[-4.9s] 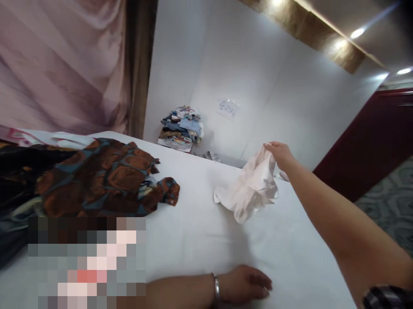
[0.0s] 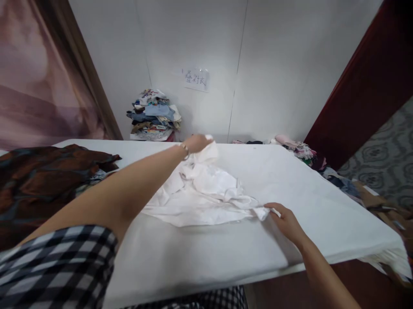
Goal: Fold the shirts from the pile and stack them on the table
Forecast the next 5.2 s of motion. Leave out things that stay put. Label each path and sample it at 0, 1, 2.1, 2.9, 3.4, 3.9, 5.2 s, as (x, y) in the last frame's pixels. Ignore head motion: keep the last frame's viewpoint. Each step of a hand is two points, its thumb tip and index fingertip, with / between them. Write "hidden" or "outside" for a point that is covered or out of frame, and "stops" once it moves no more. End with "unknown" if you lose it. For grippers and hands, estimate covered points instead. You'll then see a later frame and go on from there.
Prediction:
white satin shirt: (200, 193) (210, 190) (207, 196) (200, 177) (199, 207) (210, 199) (206, 214)
left hand: (216, 143)/(210, 144) (171, 209)/(171, 206) unknown
right hand: (270, 212)/(264, 208) (270, 211)/(266, 206) (276, 190)/(276, 194) (258, 181)/(256, 177) (285, 199)/(283, 194) (240, 225)/(234, 222) (270, 224)/(264, 226)

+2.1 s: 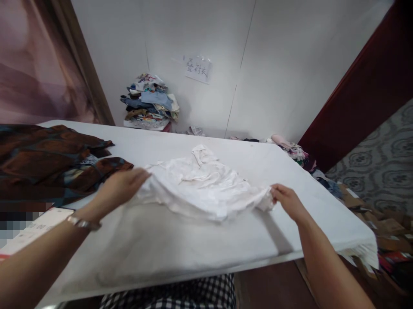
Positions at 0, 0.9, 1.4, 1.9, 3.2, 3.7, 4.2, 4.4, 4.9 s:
white satin shirt: (203, 187) (196, 169) (195, 198) (206, 190) (201, 204) (211, 72) (198, 161) (194, 174) (195, 172)
right hand: (271, 185)/(270, 189) (253, 177)/(252, 173) (277, 194)/(276, 190) (233, 216)/(228, 214) (262, 217)/(256, 218) (321, 65)/(320, 51) (254, 166)/(249, 162) (257, 190)/(256, 184) (241, 197)/(239, 188)

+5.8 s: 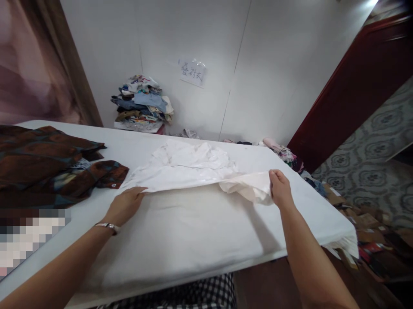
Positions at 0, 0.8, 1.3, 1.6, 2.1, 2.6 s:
white satin shirt: (197, 169) (190, 182) (189, 186) (191, 187) (196, 193) (199, 198)
left hand: (144, 192)/(148, 189) (189, 212)/(201, 219) (138, 202)/(138, 193) (133, 200)/(141, 198) (147, 195)/(146, 192) (167, 175)/(172, 171)
right hand: (269, 170)/(268, 176) (226, 196)/(221, 195) (246, 184)/(247, 185) (254, 186)/(253, 188) (265, 189)/(264, 195) (262, 192)/(264, 192)

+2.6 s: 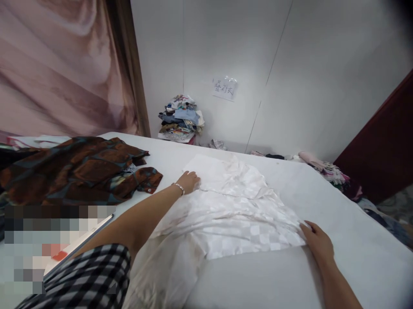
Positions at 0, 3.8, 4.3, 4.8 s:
white satin shirt: (223, 215) (221, 199) (220, 196) (218, 193)
left hand: (193, 185)/(198, 182) (167, 202)/(168, 204) unknown

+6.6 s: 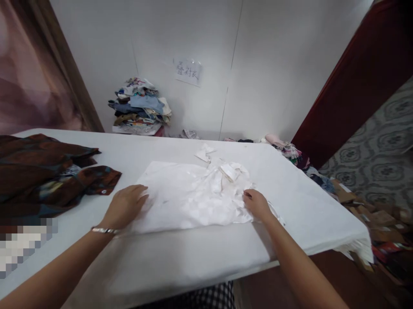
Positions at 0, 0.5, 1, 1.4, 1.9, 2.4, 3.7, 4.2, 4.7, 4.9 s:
white satin shirt: (192, 197) (185, 195) (188, 193) (187, 196) (189, 193) (185, 197) (182, 193) (183, 194) (186, 191) (183, 193)
left hand: (147, 195)/(148, 191) (152, 214)/(156, 201) (182, 197)/(183, 186) (197, 204)/(201, 198) (179, 145)/(185, 136) (136, 192)/(140, 184) unknown
right hand: (245, 195)/(243, 195) (230, 175)/(231, 172) (244, 159)/(245, 161) (221, 235)/(213, 228) (249, 200)/(249, 186) (255, 202)/(251, 200) (271, 200)/(271, 197) (268, 186)/(267, 186) (274, 210)/(272, 207) (268, 209)/(265, 209)

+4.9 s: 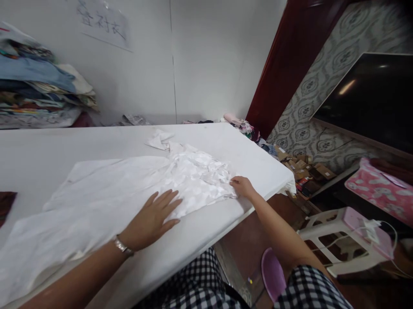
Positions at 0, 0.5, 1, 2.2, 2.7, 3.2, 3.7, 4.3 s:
white satin shirt: (139, 193) (138, 194) (143, 197) (158, 202) (145, 209) (139, 209) (147, 208) (152, 201)
left hand: (176, 220)/(180, 203) (176, 224)/(184, 208) (175, 224)/(180, 207) (85, 172)/(85, 170) (62, 177)/(62, 176) stops

